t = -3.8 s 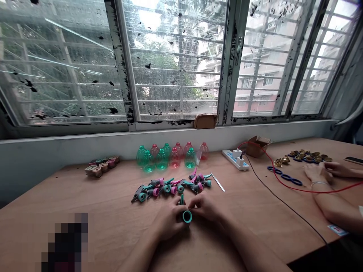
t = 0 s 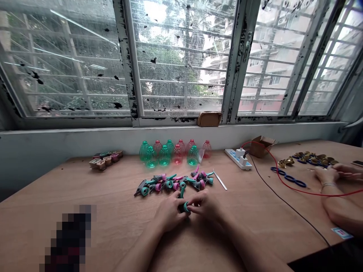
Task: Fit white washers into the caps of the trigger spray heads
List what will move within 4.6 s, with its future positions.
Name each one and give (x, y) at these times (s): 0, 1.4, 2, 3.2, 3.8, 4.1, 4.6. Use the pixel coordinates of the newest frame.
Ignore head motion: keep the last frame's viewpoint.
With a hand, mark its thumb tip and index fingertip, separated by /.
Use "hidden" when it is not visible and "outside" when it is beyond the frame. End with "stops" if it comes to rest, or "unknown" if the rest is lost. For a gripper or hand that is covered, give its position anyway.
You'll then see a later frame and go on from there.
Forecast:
teal and grey trigger spray head: (185, 206) (185, 207) (186, 206) (183, 205) (169, 188) (152, 183) (152, 181)
white washer: (188, 206) (188, 208) (189, 207) (186, 205) (171, 189) hidden hidden
left hand: (188, 213)/(191, 207) (189, 215)/(190, 211) (190, 214)/(190, 211) (183, 210)/(187, 203) (167, 194)/(174, 188) (150, 188)/(154, 179) (153, 186)/(150, 177)
right hand: (190, 208)/(187, 208) (192, 209)/(187, 210) (193, 210)/(191, 214) (194, 199)/(196, 203) (193, 200)/(195, 205) stops

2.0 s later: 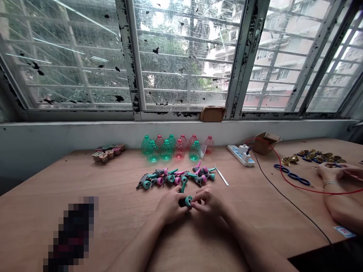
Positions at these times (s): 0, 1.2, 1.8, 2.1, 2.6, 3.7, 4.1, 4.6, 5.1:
teal and grey trigger spray head: (187, 199) (184, 198) (170, 182) (153, 177) stops
white washer: (189, 201) (186, 199) (171, 183) hidden hidden hidden hidden hidden hidden
left hand: (190, 207)/(190, 205) (183, 204)/(188, 197) (168, 188)/(175, 182) (151, 181)/(155, 173) (153, 180)/(151, 171) (183, 207)/(188, 199) stops
right hand: (193, 204)/(191, 208) (195, 193)/(196, 197) (193, 194)/(195, 199) (193, 194)/(195, 199) (193, 195)/(195, 199) (192, 195)/(193, 199) (193, 197)/(193, 198) (204, 175)/(205, 184) (220, 176)/(220, 170)

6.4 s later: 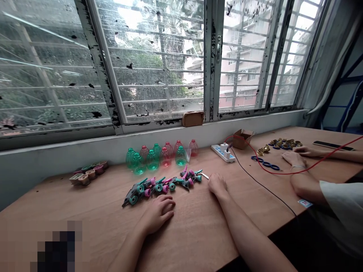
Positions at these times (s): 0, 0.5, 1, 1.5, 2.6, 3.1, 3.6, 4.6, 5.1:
metal tweezers: (206, 176) (211, 173) hidden hidden (206, 172) hidden hidden (187, 204) (188, 209)
teal and grey trigger spray head: (197, 178) (197, 178) (197, 178) (197, 178) (203, 184) (201, 184) (175, 206) (179, 209) (179, 209)
left hand: (173, 212)/(176, 206) (173, 212)/(176, 206) (173, 213)/(176, 206) (173, 212)/(176, 207) (174, 213)/(177, 206) (174, 213)/(177, 207) (181, 218)/(179, 203) (180, 217)/(186, 206) (179, 215)/(184, 211)
right hand: (210, 178)/(211, 178) (213, 175)/(213, 175) (208, 181)/(207, 183) (208, 181)/(206, 185) (202, 178)/(205, 175) (203, 190)/(205, 189) (178, 217)/(177, 201) (194, 204)/(197, 210) (190, 210)/(195, 220)

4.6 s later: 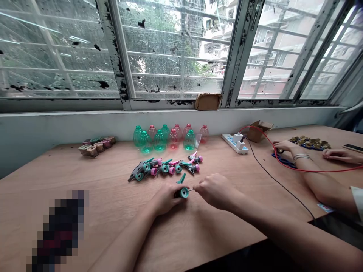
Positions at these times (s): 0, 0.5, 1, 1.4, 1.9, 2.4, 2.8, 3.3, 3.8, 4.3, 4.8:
metal tweezers: (193, 189) (194, 194) (194, 194) (196, 197) (196, 196) (195, 196) (197, 196) (197, 197) (195, 194) (197, 197) (197, 196)
teal and grey trigger spray head: (183, 192) (183, 192) (183, 195) (185, 197) (184, 196) (184, 196) stops
white washer: (185, 193) (185, 193) (186, 195) (188, 198) (187, 196) (187, 198) stops
left hand: (184, 199)/(191, 191) (184, 198)/(188, 195) (185, 200)/(191, 194) (189, 202)/(191, 201) (186, 202)/(191, 197) (187, 202)/(191, 199) (189, 205)/(193, 203) (186, 203)/(193, 199) (186, 201)/(191, 195) (189, 205)/(191, 204) (187, 204)/(191, 200)
right hand: (201, 190)/(203, 196) (195, 195)/(200, 205) (201, 195)/(203, 201) (198, 199)/(203, 208) (199, 198)/(196, 202) (203, 198)/(203, 203) (200, 197)/(203, 203) (199, 199)/(193, 199) (203, 196)/(199, 197) (200, 199)/(203, 205) (202, 198)/(202, 203)

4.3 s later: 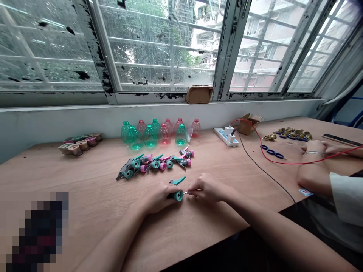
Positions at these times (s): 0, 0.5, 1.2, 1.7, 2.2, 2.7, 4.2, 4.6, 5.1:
metal tweezers: (188, 193) (187, 191) (188, 195) (187, 191) (187, 192) (188, 193) (184, 186) (195, 175) (229, 164)
teal and grey trigger spray head: (177, 195) (176, 194) (177, 196) (175, 191) (176, 195) (176, 196) (174, 187) (170, 186) (171, 187)
white washer: (179, 196) (179, 195) (181, 196) (178, 191) (179, 196) (180, 196) (176, 187) (189, 175) (223, 166)
left hand: (180, 200)/(182, 199) (178, 200)/(182, 196) (180, 201)/(185, 198) (176, 197)/(181, 191) (179, 200)/(182, 198) (179, 203)/(184, 198) (179, 194)/(182, 184) (176, 192)/(176, 177) (175, 195)/(175, 187)
right hand: (190, 194)/(194, 199) (192, 193)/(192, 198) (190, 197)/(186, 200) (191, 192)/(188, 195) (189, 193)/(195, 199) (190, 195)/(187, 197) (183, 188)/(182, 194) (196, 177)/(193, 179) (229, 165)/(231, 168)

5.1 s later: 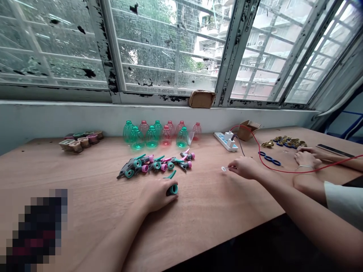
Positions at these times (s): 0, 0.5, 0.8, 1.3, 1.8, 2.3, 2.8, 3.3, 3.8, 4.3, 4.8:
metal tweezers: (229, 168) (214, 164) (211, 169) (203, 180) (193, 196) (189, 191) (189, 195) (191, 197) (189, 192) (188, 189) (197, 183)
teal and grey trigger spray head: (172, 188) (151, 183) (139, 182) (127, 194) stops
pink and grey trigger spray head: (186, 165) (186, 165) (187, 165) (191, 187) (181, 194) (177, 191) (179, 194) (179, 195) (178, 191) (178, 189) (177, 187)
white washer: hidden hidden hidden hidden hidden (180, 193) (181, 196) (181, 196) (180, 191) (181, 189) (192, 182)
left hand: (176, 196)/(176, 188) (157, 189)/(148, 195) (142, 191)/(135, 194) (183, 197)/(184, 185) (181, 201)/(188, 187) (179, 198)/(184, 191) (181, 199)/(185, 196) (181, 200)/(185, 195) (181, 197)/(184, 189) (180, 195)/(182, 189) (179, 194)/(181, 181)
right hand: (229, 169)/(231, 172) (214, 169)/(215, 168) (189, 171)/(187, 161) (198, 192)/(194, 186) (187, 198)/(184, 197) (197, 192)/(195, 196) (194, 195)/(200, 203) (197, 200)/(196, 208) (195, 194)/(189, 197) (190, 192)/(186, 198) (198, 186)/(192, 186)

